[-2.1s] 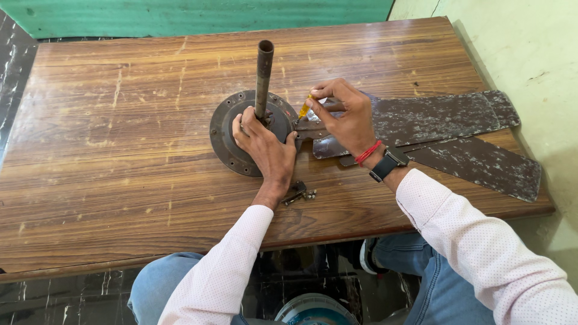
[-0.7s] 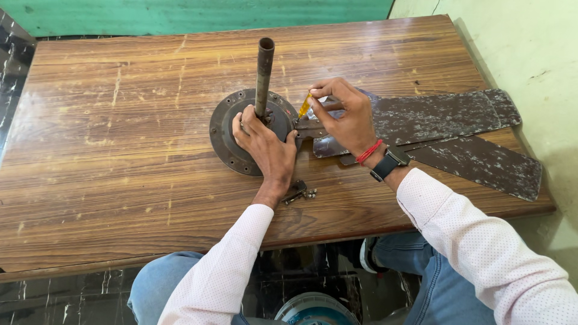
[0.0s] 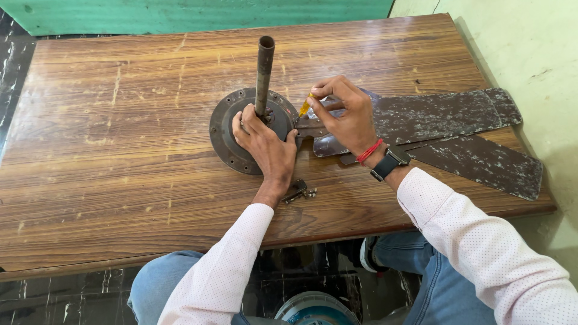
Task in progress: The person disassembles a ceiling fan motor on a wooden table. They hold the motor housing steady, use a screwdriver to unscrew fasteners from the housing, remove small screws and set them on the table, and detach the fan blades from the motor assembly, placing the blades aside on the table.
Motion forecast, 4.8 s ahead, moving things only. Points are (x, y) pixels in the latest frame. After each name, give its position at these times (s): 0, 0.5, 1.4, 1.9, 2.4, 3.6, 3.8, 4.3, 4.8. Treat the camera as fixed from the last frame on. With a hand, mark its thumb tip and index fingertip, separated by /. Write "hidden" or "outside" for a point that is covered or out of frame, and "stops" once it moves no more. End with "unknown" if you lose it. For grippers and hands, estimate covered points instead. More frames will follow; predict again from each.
small yellow screwdriver: (305, 107) (306, 106) (303, 100) stops
right hand: (310, 100)/(315, 95) (310, 99)/(316, 94) (308, 105)/(309, 91) (308, 107)/(310, 82) (311, 106)/(316, 89) (304, 102)/(309, 90) stops

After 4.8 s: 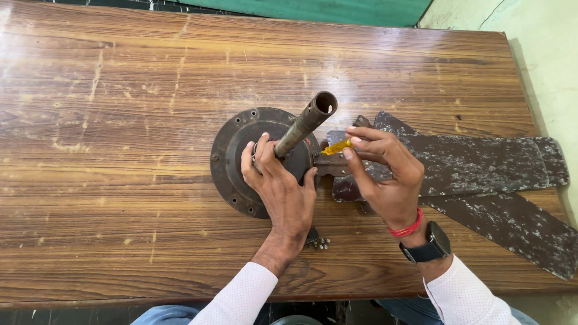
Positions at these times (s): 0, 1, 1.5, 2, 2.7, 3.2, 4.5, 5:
left hand: (313, 171)/(275, 141) (314, 170)/(275, 140) (315, 170)/(276, 140) (314, 169)/(276, 138) (315, 168)/(269, 132) (314, 165)/(302, 147) (318, 191)/(316, 170) (318, 194)/(316, 169)

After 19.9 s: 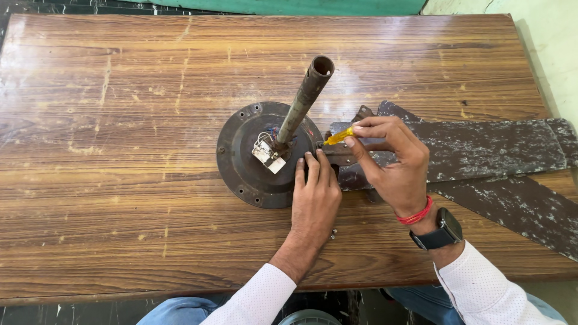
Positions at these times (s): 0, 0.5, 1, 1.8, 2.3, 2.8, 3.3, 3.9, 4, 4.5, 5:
left hand: (326, 183)/(324, 162) (326, 182)/(324, 162) (326, 182)/(324, 162) (326, 183)/(324, 161) (327, 183)/(322, 160) (325, 178)/(324, 157) (319, 180)/(322, 157) (332, 180)/(338, 167) (349, 190)/(355, 177) (448, 242)/(420, 206) (448, 237)/(418, 205)
right hand: (348, 140)/(356, 131) (349, 140)/(357, 131) (348, 140)/(355, 131) (350, 139)/(355, 132) (350, 137)/(355, 131) (350, 131)/(354, 127) (350, 131)/(359, 124) (344, 134)/(352, 127) (342, 132)/(350, 124) (329, 132)/(338, 127) (336, 128)/(346, 122)

